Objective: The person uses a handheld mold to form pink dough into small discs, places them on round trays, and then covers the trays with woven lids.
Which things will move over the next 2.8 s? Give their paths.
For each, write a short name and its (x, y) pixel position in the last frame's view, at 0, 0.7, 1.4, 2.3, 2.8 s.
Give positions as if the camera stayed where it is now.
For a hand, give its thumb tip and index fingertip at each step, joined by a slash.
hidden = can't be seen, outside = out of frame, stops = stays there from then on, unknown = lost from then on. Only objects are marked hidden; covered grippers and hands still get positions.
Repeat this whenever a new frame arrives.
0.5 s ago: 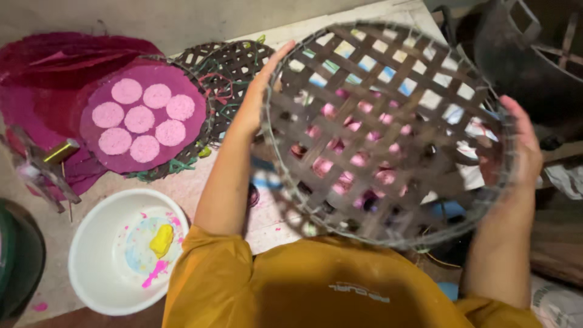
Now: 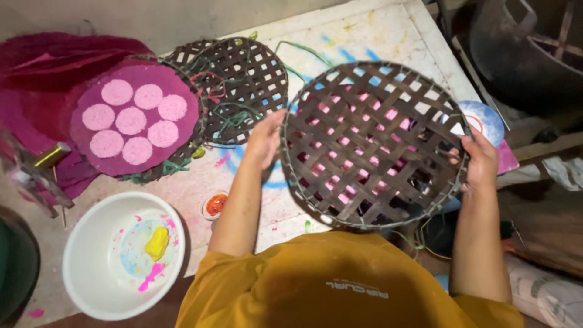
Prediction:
dark round woven bamboo lid: (374, 144) (369, 149) (438, 108) (386, 141) (374, 147)
left hand: (275, 118)/(285, 112) (290, 135)/(287, 118) (314, 117)/(311, 86) (294, 133)/(296, 115) (297, 141)/(293, 124)
right hand: (465, 138)/(461, 124) (448, 146)/(455, 136) (535, 140)/(547, 121) (473, 169)/(485, 157) (453, 159)/(461, 147)

